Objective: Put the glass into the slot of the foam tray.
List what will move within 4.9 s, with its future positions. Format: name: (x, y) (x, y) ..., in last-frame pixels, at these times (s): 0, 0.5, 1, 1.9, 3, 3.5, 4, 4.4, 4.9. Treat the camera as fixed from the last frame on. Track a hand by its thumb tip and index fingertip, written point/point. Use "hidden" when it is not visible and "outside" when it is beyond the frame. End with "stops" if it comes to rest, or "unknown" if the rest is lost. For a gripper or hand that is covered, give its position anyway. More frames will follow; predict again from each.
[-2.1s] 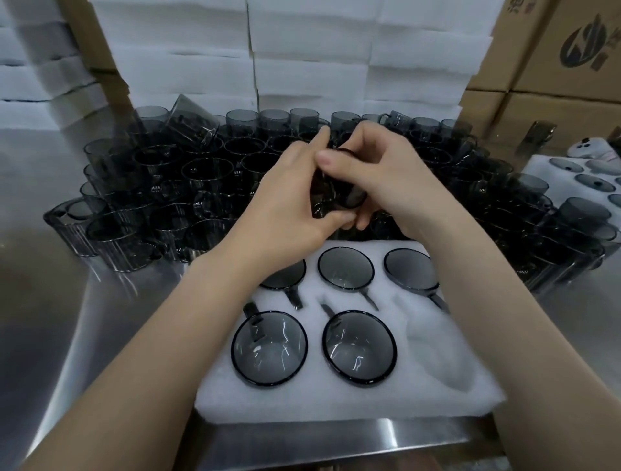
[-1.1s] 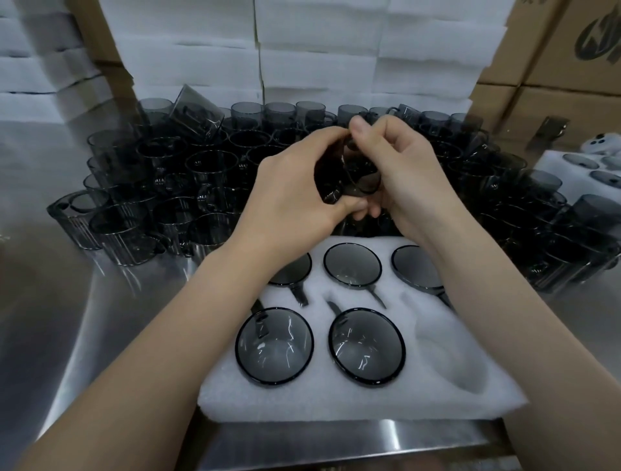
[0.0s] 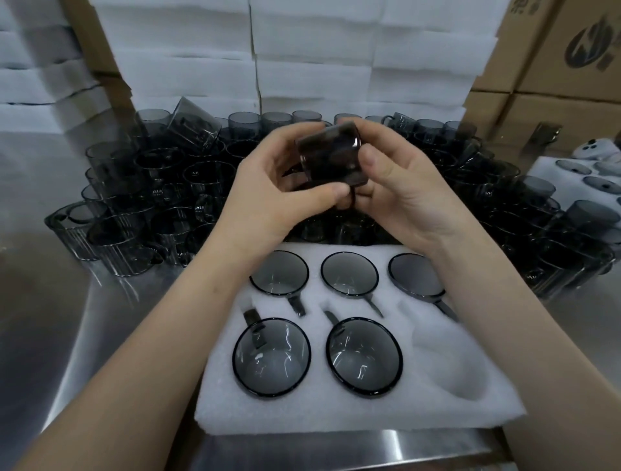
smoky glass mug: (330, 157) (346, 175) (346, 179) (306, 148) (316, 154) (319, 153) (331, 169) (337, 177) (337, 177)
left hand: (347, 195)/(324, 133) (347, 217)/(337, 156) (359, 220)/(343, 162) (320, 144)/(311, 142) (351, 160)/(302, 143) (325, 162)/(308, 135) (357, 207)/(341, 133) (358, 210)/(338, 139) (365, 219)/(344, 138)
right hand: (355, 156)/(335, 130) (359, 141)/(344, 146) (347, 144)/(357, 161) (347, 150)/(335, 158) (354, 141)/(352, 157) (367, 126)/(355, 147) (333, 159)/(322, 137) (360, 136)/(334, 132) (350, 139)/(311, 161)

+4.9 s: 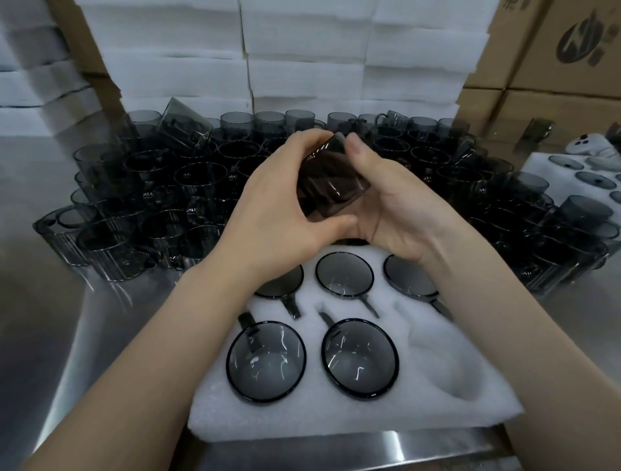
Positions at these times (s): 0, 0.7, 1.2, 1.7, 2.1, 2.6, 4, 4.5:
smoky glass mug: (330, 177) (347, 177) (342, 181) (328, 170) (412, 220) (456, 323) (434, 348) (420, 353)
left hand: (359, 218)/(336, 137) (360, 231)/(353, 113) (355, 233)/(341, 127) (330, 177)/(314, 114) (297, 143)/(303, 181) (315, 163)/(319, 198) (322, 173)/(324, 208) (325, 176)/(326, 211)
right hand: (342, 138)/(303, 161) (358, 132)/(290, 162) (357, 144)/(335, 146) (341, 140)/(309, 139) (391, 171)/(364, 155) (414, 339)/(379, 243) (403, 364)/(369, 271) (380, 364)/(363, 245)

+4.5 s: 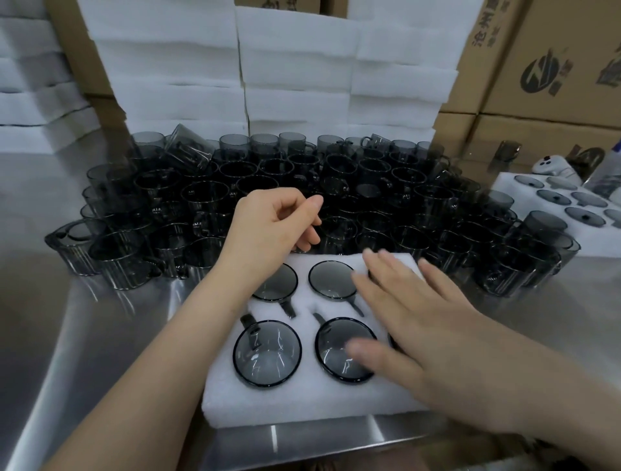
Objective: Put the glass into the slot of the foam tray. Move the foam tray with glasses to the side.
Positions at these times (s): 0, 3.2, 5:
white foam tray filled with mugs: (328, 330) hidden (597, 170)

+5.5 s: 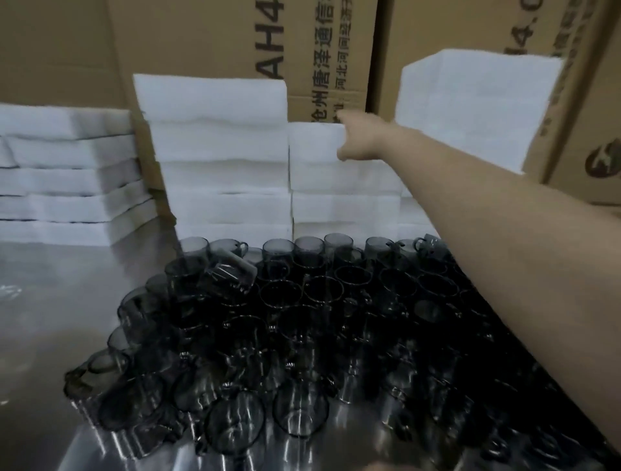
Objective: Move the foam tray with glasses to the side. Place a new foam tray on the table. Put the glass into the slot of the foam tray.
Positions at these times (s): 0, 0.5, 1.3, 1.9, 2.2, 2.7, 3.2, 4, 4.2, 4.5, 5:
smoky glass mug: (398, 391) (398, 391) (398, 391) (380, 388) (411, 372) (358, 351) (369, 369) (372, 366) (378, 373) (359, 335) (375, 374)

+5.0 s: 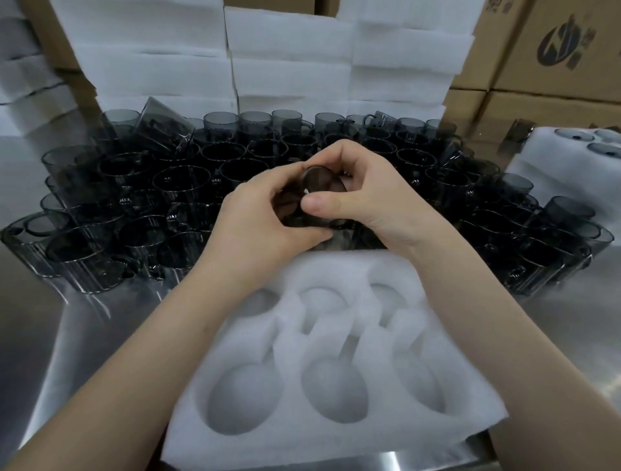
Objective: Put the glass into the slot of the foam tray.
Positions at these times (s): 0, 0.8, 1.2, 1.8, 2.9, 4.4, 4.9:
smoky glass mug: (312, 197) (316, 199) (296, 175) (285, 171) (306, 182) (319, 173) (308, 178)
left hand: (333, 234)/(322, 165) (343, 232)/(327, 170) (316, 197)/(289, 139) (282, 153)/(289, 146) (325, 197)/(293, 156) (323, 215)/(309, 154) (344, 223)/(301, 129)
right hand: (304, 204)/(310, 174) (312, 181)/(315, 176) (325, 150)/(325, 190) (324, 159)/(311, 169) (337, 146)/(320, 135) (331, 131)/(293, 145) (321, 136)/(285, 164)

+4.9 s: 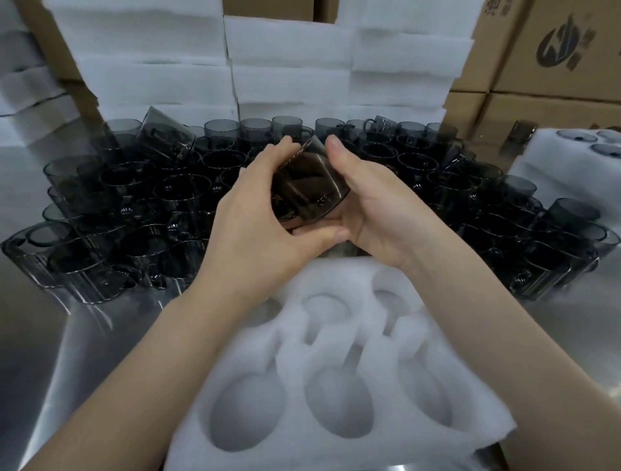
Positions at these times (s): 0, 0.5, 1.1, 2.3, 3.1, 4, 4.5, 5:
smoky glass mug: (309, 185) (322, 191) (306, 195) (263, 252) (246, 295) hidden hidden (255, 302)
smoky glass mug: hidden hidden hidden (284, 163) (284, 163) (302, 158) (306, 127) (267, 181)
left hand: (346, 230)/(301, 137) (337, 240)/(329, 127) (328, 222)/(308, 138) (233, 280)/(265, 177) (218, 337)/(287, 220) (353, 293)/(357, 258) (338, 254)/(348, 217) (338, 220)/(272, 144)
right hand: (322, 143)/(286, 171) (319, 146)/(268, 180) (320, 168)/(323, 161) (238, 255)/(234, 224) (213, 320)/(212, 268) (322, 154)/(297, 143) (320, 120)/(313, 122) (285, 187)/(267, 169)

